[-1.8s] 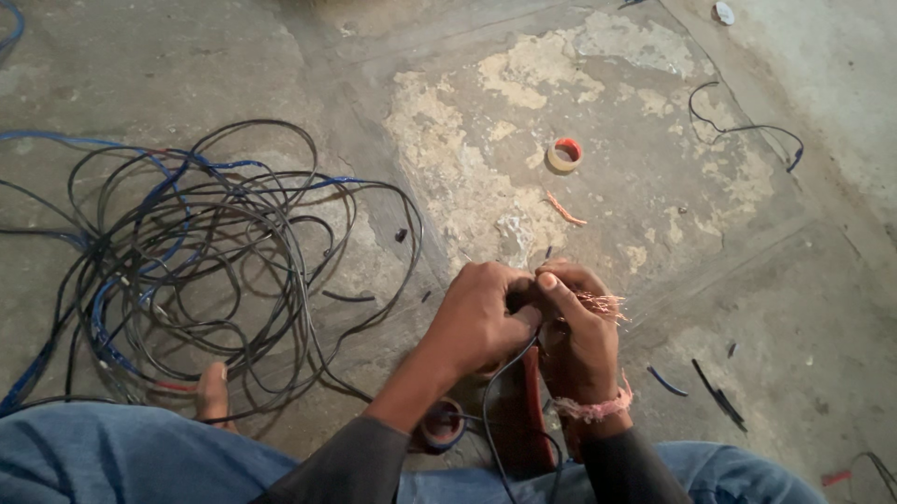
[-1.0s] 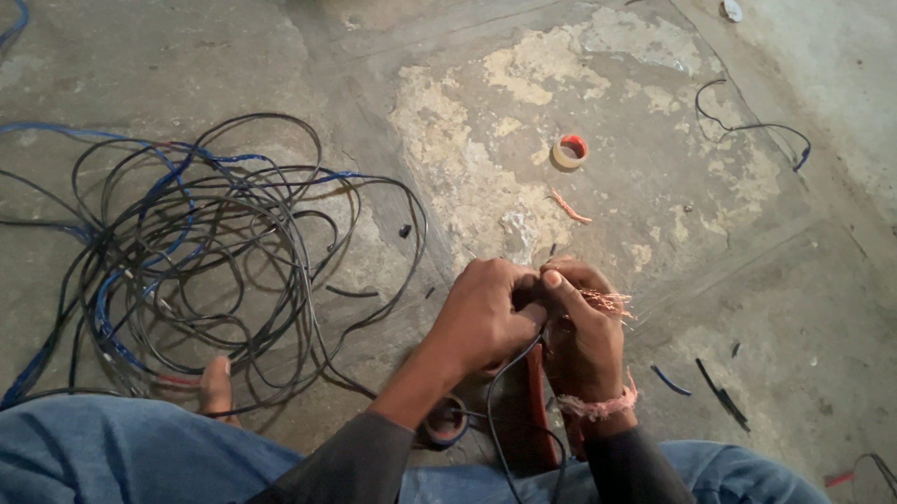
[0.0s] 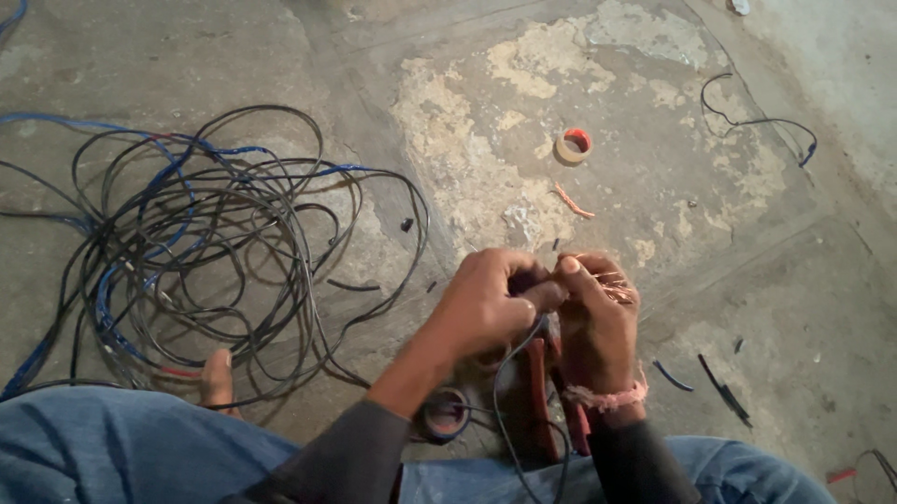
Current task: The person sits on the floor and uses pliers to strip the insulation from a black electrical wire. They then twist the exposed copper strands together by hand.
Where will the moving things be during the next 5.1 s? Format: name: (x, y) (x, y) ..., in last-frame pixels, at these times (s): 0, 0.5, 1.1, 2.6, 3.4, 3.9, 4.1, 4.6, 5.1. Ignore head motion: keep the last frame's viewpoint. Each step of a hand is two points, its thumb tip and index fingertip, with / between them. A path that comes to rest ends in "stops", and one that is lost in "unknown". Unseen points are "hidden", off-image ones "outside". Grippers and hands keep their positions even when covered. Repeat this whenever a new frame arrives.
black electrical wire with exposed copper end: (552, 280) (549, 276) (521, 291) (517, 268) (506, 277) (499, 254) (502, 256) (518, 259) (512, 256)
left hand: (551, 296)/(543, 289) (539, 277)/(536, 273) (525, 292)/(526, 278) (496, 272)/(507, 265) (499, 276)/(498, 273) (486, 241)/(488, 240) (490, 249)/(493, 243) (513, 256)/(496, 247) (512, 257)/(505, 247)
right hand: (571, 266)/(564, 263) (589, 254)/(578, 248) (520, 329)/(521, 248) (543, 283)/(544, 274) (521, 302)/(514, 281) (533, 288)/(517, 303) (539, 290)/(519, 300) (543, 282)/(546, 257) (550, 269)/(532, 285)

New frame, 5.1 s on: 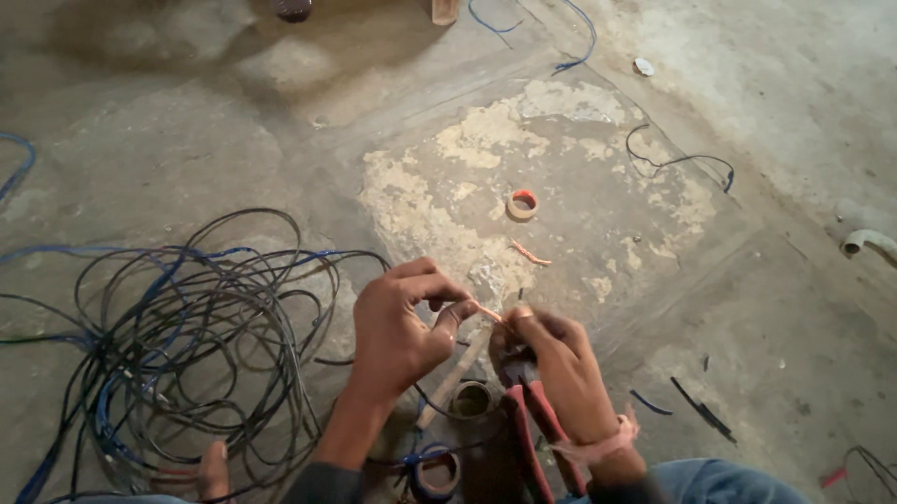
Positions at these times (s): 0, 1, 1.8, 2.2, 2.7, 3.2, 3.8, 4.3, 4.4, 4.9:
black electrical wire with exposed copper end: (476, 305) (471, 292) (475, 290) (485, 299) (478, 298) (491, 298) (497, 310) (482, 286) (477, 286) (477, 295)
left hand: (474, 306)/(466, 299) (463, 290)/(455, 284) (462, 288)/(460, 284) (471, 294)/(475, 287) (468, 295)/(463, 295) (478, 299)/(467, 297) (483, 308)/(479, 299) (469, 288)/(465, 283) (465, 286)/(465, 283) (458, 293)/(453, 293)
right hand: (514, 312)/(502, 329) (500, 332)/(506, 287) (505, 319)/(515, 285) (529, 304)/(519, 337) (517, 308)/(523, 302) (545, 292)/(533, 316) (545, 294)/(540, 314) (526, 308)/(532, 288) (529, 303)/(535, 294) (557, 286)/(543, 312)

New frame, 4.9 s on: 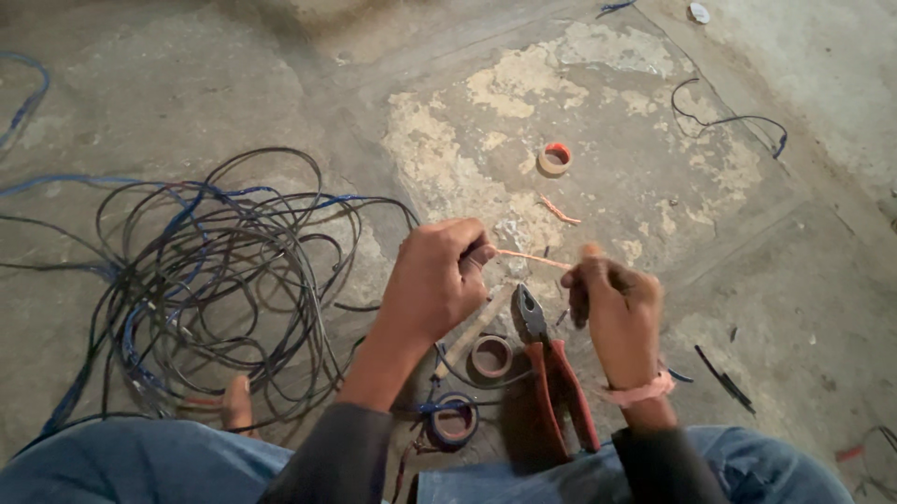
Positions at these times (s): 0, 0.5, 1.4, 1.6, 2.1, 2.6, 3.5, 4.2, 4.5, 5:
black electrical wire with exposed copper end: (503, 253) (512, 278) (512, 265) (517, 267) (504, 256) (492, 251) stops
left hand: (484, 250)/(479, 249) (498, 275)/(496, 268) (492, 262)/(495, 255) (491, 265)/(497, 257) (486, 252)/(484, 251) (471, 249)/(474, 246) (470, 253)/(474, 248) (478, 247)/(477, 243) (475, 247)/(474, 246) (467, 254)/(479, 249)
right hand: (588, 249)/(571, 275) (532, 284)/(534, 278) (530, 274)/(529, 280) (532, 282)/(524, 307) (536, 274)/(541, 264) (533, 287)/(528, 270) (543, 274)/(522, 292) (552, 265)/(548, 289) (566, 263)/(563, 295) (546, 268)/(554, 258)

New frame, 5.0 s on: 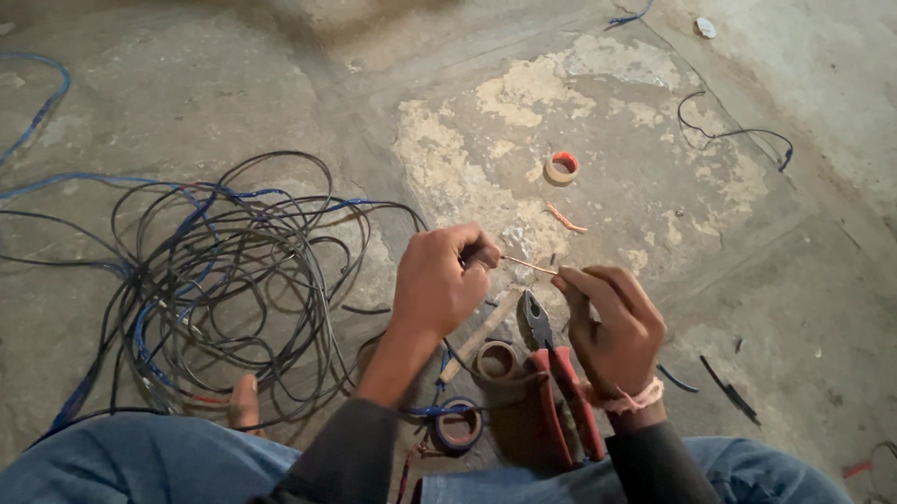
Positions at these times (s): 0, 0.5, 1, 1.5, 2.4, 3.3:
black electrical wire with exposed copper end: (507, 258) (498, 251) (501, 249) (496, 254) (492, 265) (480, 257)
left hand: (479, 258)/(491, 254) (478, 241)/(479, 243) (480, 244)/(480, 245) (482, 244)/(481, 241) (480, 253)/(482, 250) (469, 249)/(461, 246)
right hand: (559, 273)/(567, 264) (550, 284)/(543, 317) (557, 278)/(570, 254) (556, 284)/(554, 306) (520, 294)/(502, 297) (547, 287)/(555, 273)

